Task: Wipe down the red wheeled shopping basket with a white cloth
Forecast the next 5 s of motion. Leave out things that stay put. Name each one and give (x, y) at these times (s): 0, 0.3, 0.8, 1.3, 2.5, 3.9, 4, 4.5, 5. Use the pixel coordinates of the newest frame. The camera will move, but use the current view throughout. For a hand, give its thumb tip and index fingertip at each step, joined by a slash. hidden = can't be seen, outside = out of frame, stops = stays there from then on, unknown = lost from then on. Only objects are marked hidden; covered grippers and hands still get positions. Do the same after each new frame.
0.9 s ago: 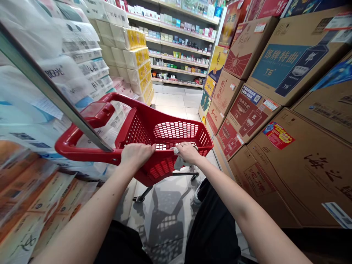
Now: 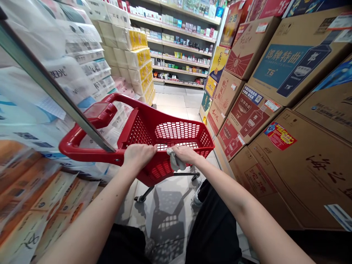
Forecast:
white cloth: (175, 159) (169, 161) (204, 154) (197, 155) (203, 147) (178, 164) (179, 165) (192, 159) (190, 161)
right hand: (175, 152)/(172, 151) (176, 151)/(174, 149) (210, 148)/(206, 146) (200, 147)/(198, 144) (206, 146)/(205, 142) (179, 159)/(176, 155) (182, 158)/(179, 155) (196, 153)/(194, 150) (192, 155)/(189, 153)

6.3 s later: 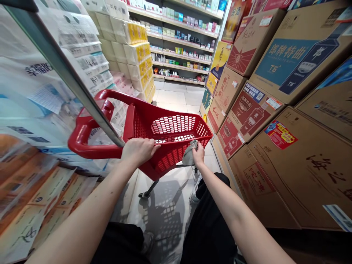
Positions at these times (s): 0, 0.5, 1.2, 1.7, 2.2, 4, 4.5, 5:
white cloth: (190, 154) (188, 146) (180, 143) (181, 141) (153, 143) (171, 158) (166, 150) (159, 147)
left hand: (160, 146)/(149, 147) (158, 147)/(149, 147) (153, 153)/(154, 147) (121, 146)/(113, 146) (130, 146)/(121, 149) (144, 143)/(139, 145) (141, 142)/(137, 145) (138, 144)/(137, 134)
right hand: (195, 147)/(194, 145) (172, 146)/(164, 138) (180, 145)/(182, 142) (182, 144)/(182, 140) (159, 147)/(158, 141) (162, 161)/(163, 160) (164, 149)/(163, 145) (156, 130)/(157, 137)

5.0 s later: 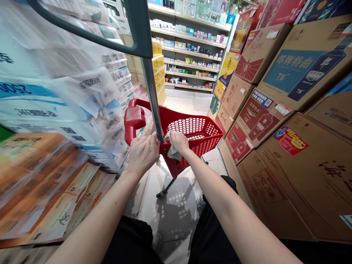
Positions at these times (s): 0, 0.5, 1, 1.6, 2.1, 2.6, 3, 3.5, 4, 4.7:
red wheeled shopping basket: (180, 136) (179, 136) (180, 138) (183, 136) (183, 138) (186, 136) (188, 135) (190, 133) (190, 131) (190, 129)
white cloth: (173, 147) (170, 147) (157, 151) (165, 147) (164, 153) (170, 138) (175, 143) (178, 135) (177, 144) (189, 135)
left hand: (159, 143)/(158, 135) (148, 137)/(146, 135) (147, 135)/(147, 128) (147, 132)/(153, 131) (146, 134)/(151, 133) (151, 135)/(152, 127) (156, 134)/(156, 126) (160, 134)/(159, 126) unknown
right hand: (172, 132)/(171, 138) (174, 139)/(172, 141) (156, 139)/(157, 135) (172, 125)/(167, 137) (164, 151)/(167, 137) (166, 126)/(173, 115) (172, 135)/(176, 127) (175, 125)/(174, 124) (176, 135)/(181, 129) (191, 126)/(189, 124)

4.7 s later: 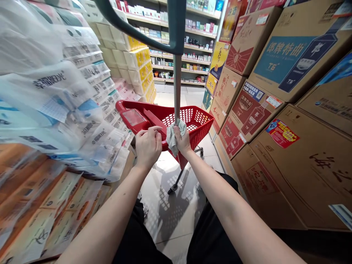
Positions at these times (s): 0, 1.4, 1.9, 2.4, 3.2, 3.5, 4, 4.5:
white cloth: (174, 136) (194, 144) (181, 150) (179, 147) (174, 149) (173, 146) (174, 139) hidden
left hand: (160, 135)/(162, 129) (172, 139)/(167, 143) (170, 138)/(166, 141) (170, 139)/(167, 141) (165, 139)/(162, 141) (166, 139)/(163, 141) (165, 137)/(163, 140) (156, 135)/(155, 143)
right hand: (175, 127)/(174, 124) (191, 144)/(194, 137) (182, 148)/(180, 139) (185, 128)/(178, 135) (181, 129)/(176, 134) (183, 126)/(176, 134) (172, 125)/(175, 128) unknown

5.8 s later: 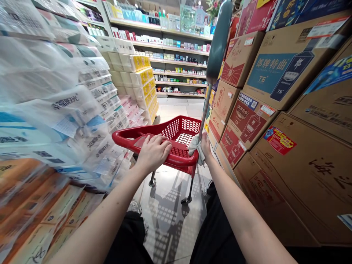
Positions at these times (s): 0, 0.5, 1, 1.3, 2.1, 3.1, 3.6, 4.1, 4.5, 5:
red wheeled shopping basket: (172, 141) (169, 140) (166, 141) (166, 142) (166, 140) (166, 140) (164, 140) (166, 140) stops
white cloth: (197, 148) (195, 151) (195, 158) (193, 158) (197, 144) (197, 158) (193, 148) (181, 154) (183, 154) (180, 153)
left hand: (172, 147)/(172, 147) (171, 144)/(170, 145) (174, 143)/(172, 144) (174, 144)/(173, 143) (157, 139)/(155, 142) (161, 142)/(160, 141) (160, 141)/(161, 142) unknown
right hand: (205, 132)/(197, 140) (194, 155)/(191, 147) (179, 145)/(185, 154) (182, 150)/(185, 152) (180, 143)/(185, 147) (185, 135)/(189, 145) (202, 130)/(196, 138) (167, 141)/(167, 136) (173, 134)/(177, 140) (169, 135)/(173, 140)

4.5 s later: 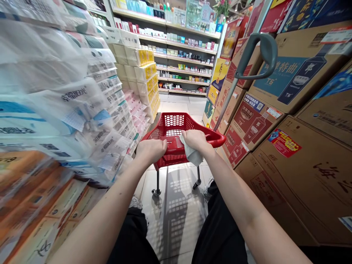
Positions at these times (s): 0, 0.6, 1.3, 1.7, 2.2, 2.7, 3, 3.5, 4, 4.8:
red wheeled shopping basket: (176, 137) (178, 138) (181, 137) (184, 135) stops
white cloth: (191, 152) (188, 151) (189, 149) (191, 151) (177, 156) (179, 161) (171, 167) (168, 168) (184, 165) (176, 169)
left hand: (166, 141)/(160, 149) (167, 140)/(161, 148) (170, 140)/(164, 145) (197, 146)/(199, 134) (183, 146)/(174, 148) (183, 147)/(180, 149) (176, 153)/(177, 149) (179, 145)/(170, 154) (188, 148)/(183, 150) (183, 144)/(178, 154)
right hand: (183, 132)/(185, 138) (179, 132)/(182, 138) (197, 129)/(187, 129) (197, 131)/(195, 135) (199, 129)/(198, 137) (204, 129)/(201, 135) (204, 129)/(201, 136) (204, 129)/(202, 136) (187, 132)/(191, 140) (192, 133)/(194, 141)

